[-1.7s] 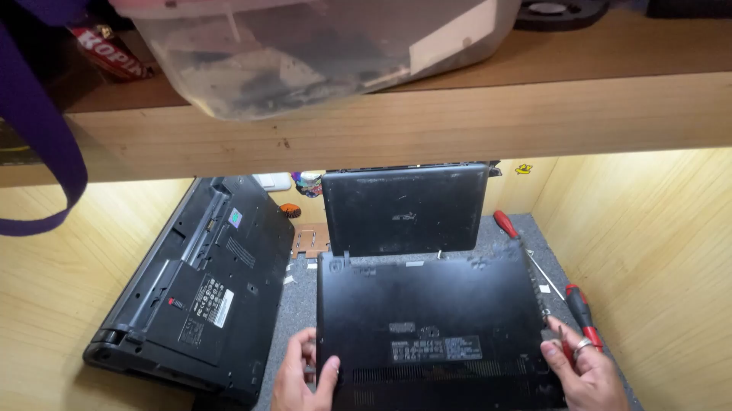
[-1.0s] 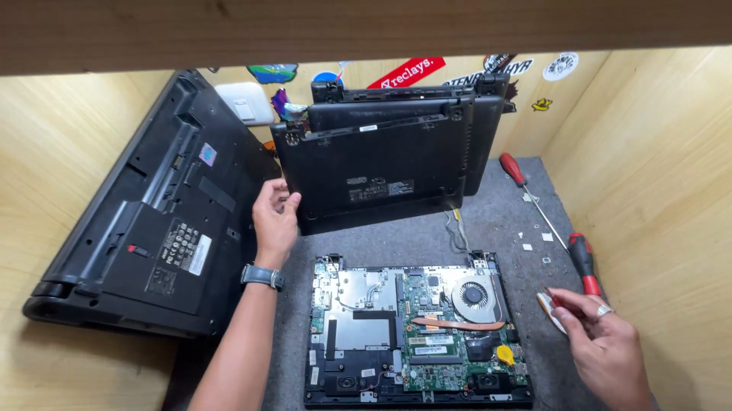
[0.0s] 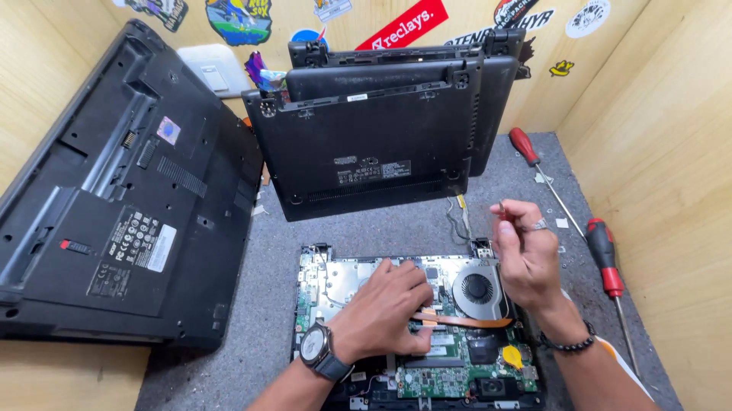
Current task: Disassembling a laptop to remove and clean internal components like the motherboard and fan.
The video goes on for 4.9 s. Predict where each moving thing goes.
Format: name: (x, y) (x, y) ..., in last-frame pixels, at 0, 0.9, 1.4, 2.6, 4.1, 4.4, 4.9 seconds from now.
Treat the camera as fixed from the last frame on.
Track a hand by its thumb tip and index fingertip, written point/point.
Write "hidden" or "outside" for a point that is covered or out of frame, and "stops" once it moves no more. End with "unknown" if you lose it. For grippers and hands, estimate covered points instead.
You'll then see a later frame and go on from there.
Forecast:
copper heat pipe with heatsink: (463, 321) (385, 215) (388, 220) (365, 234) stops
laptop cooling fan: (478, 290) (480, 288) (481, 295) (434, 220) stops
small red screwdriver: (499, 210) (486, 258) (487, 270) (432, 279) (408, 302) stops
left hand: (431, 336)/(416, 311) (352, 225)/(355, 212) (390, 253)/(378, 215) (414, 260)/(424, 240) (409, 322)/(415, 310) stops
right hand: (503, 224)/(493, 212) (478, 313)/(470, 260) (494, 332)/(481, 275) (432, 281)/(422, 275) (396, 314)/(404, 317) stops

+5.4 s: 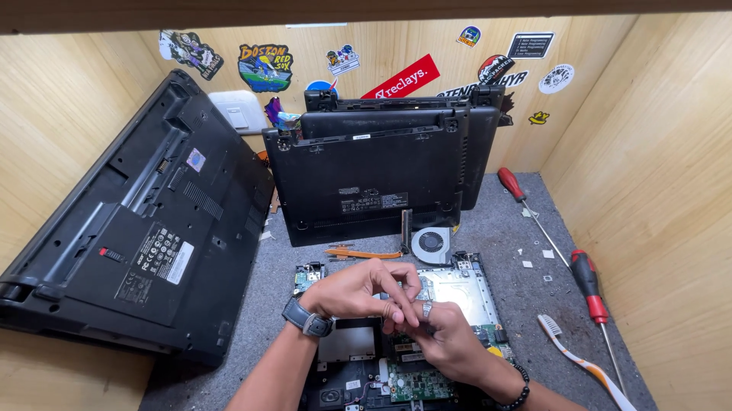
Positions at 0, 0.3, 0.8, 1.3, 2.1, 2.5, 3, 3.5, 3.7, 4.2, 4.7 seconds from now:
small red screwdriver: (408, 316) (407, 317) (403, 316) (399, 313) (397, 311) (396, 314) (399, 307) (390, 301) (390, 302) (388, 294) (385, 294)
left hand: (408, 319)/(420, 320) (408, 322)/(419, 320) (408, 327)/(414, 322) (406, 331)/(410, 319) (406, 326)/(416, 316) (407, 321)/(418, 315) (404, 303)/(410, 301) (397, 293)/(402, 290) (399, 294)/(402, 292) (396, 282)/(399, 283) (399, 281)/(401, 284)
right hand: (398, 324)/(389, 328) (396, 324)/(390, 329) (393, 328)/(396, 324) (393, 327)/(401, 322) (398, 320)/(394, 318) (400, 318)/(396, 322) (394, 329)/(397, 311) (389, 340)/(395, 330) (397, 330)/(393, 332) (418, 304)/(417, 309) (434, 286)/(440, 288)

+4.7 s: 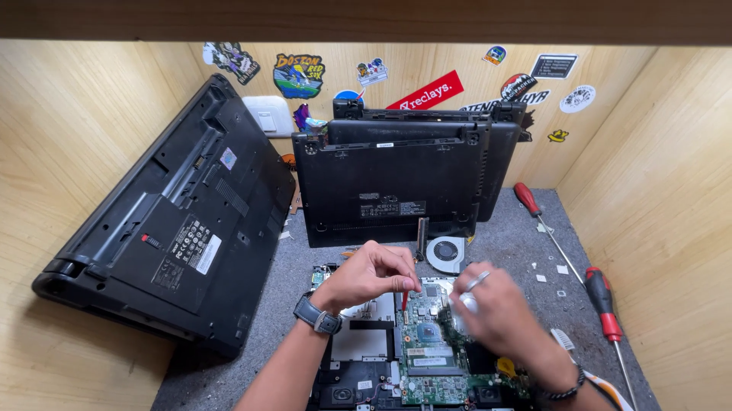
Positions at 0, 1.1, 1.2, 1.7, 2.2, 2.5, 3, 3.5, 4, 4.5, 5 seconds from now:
small red screwdriver: (405, 299) (433, 364) (434, 367) (432, 370) (431, 375) (441, 379) hidden hidden hidden hidden hidden
left hand: (419, 286)/(421, 290) (434, 373)/(436, 377) (436, 376)/(437, 378) (433, 376)/(438, 379) (431, 385)/(438, 384) (442, 398)/(443, 392) outside/(438, 395) (441, 389)/(463, 387) (456, 399)/(439, 381) (442, 383)/(452, 375) (456, 398)/(429, 387)
right hand: (451, 296)/(455, 298) (424, 382)/(421, 375) (425, 384)/(419, 374) (424, 389)/(420, 379) (424, 399)/(427, 384) (426, 395)/(433, 387) (437, 408)/(442, 394) (436, 391)/(453, 390) (427, 407)/(435, 390) (431, 393)/(437, 393) (430, 407)/(421, 389)

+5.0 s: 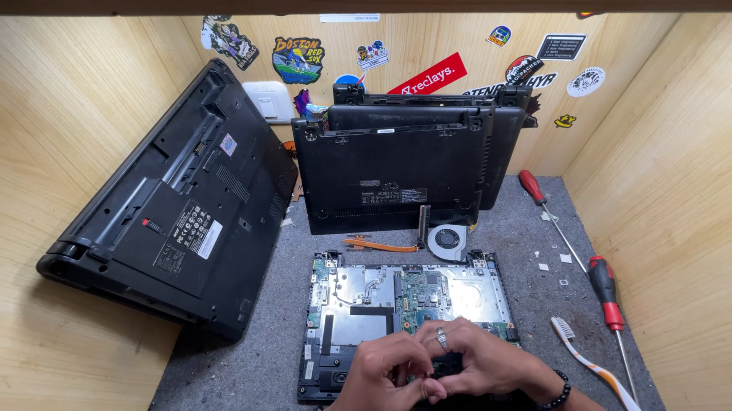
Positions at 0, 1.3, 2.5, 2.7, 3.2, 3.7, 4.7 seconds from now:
small red screwdriver: hidden (511, 313) (534, 309) (538, 311) (538, 306) (534, 306) (528, 307)
left hand: (452, 387)/(425, 375) (508, 322)/(517, 312) (538, 312)/(546, 312) (547, 315)/(546, 314) (538, 303)/(546, 296) (550, 317)/(535, 309) (550, 318)/(552, 300)
right hand: (425, 396)/(417, 378) (520, 303)/(505, 296) (520, 319)/(529, 328) (528, 316)/(542, 335) (519, 313)/(510, 289) (517, 322)/(520, 284) (526, 316)/(517, 298)

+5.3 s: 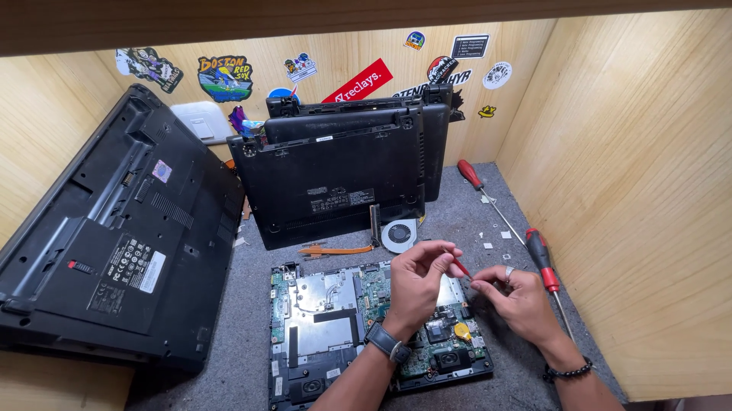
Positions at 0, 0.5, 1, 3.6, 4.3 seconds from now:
small red screwdriver: (460, 266) (503, 339) (499, 342) hidden (498, 341)
left hand: (453, 254)/(458, 247) (501, 337)/(508, 339) (496, 336)/(508, 343) (506, 345)/(499, 332) (506, 336)/(505, 329)
right hand: (474, 284)/(471, 282) (498, 349)/(493, 348) (489, 350)/(490, 352) (497, 349)/(496, 329) (494, 349)/(489, 350)

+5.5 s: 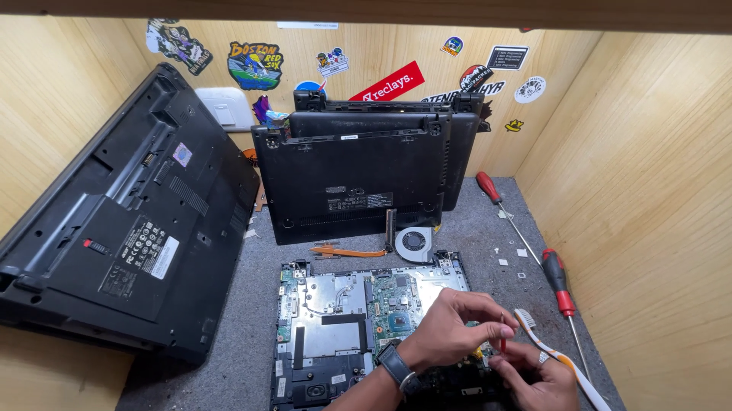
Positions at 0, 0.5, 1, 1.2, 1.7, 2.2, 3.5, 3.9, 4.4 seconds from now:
black laptop bottom cover: (352, 184) (352, 184) (369, 182) stops
white and orange toothbrush: (560, 358) (560, 358) (560, 358) (560, 358) (560, 358) (494, 350) (422, 288) (433, 261) (429, 285)
small red screwdriver: (502, 341) (386, 247) hidden hidden hidden hidden hidden hidden hidden
left hand: (512, 329)/(513, 327) (383, 246)/(396, 246) (299, 216)/(293, 201) (301, 215)/(282, 194) (358, 279)/(357, 270) (375, 311)/(370, 281) (368, 307)/(370, 283) (361, 299)/(357, 288) (346, 251)/(359, 256)
right hand: (495, 360)/(497, 347) (499, 302)/(507, 291) (448, 273)/(452, 243) (444, 281)/(448, 246) (512, 289)/(522, 284) (530, 364)/(501, 349) (427, 298)/(459, 289) (433, 275)/(470, 275) (438, 297)/(466, 292)

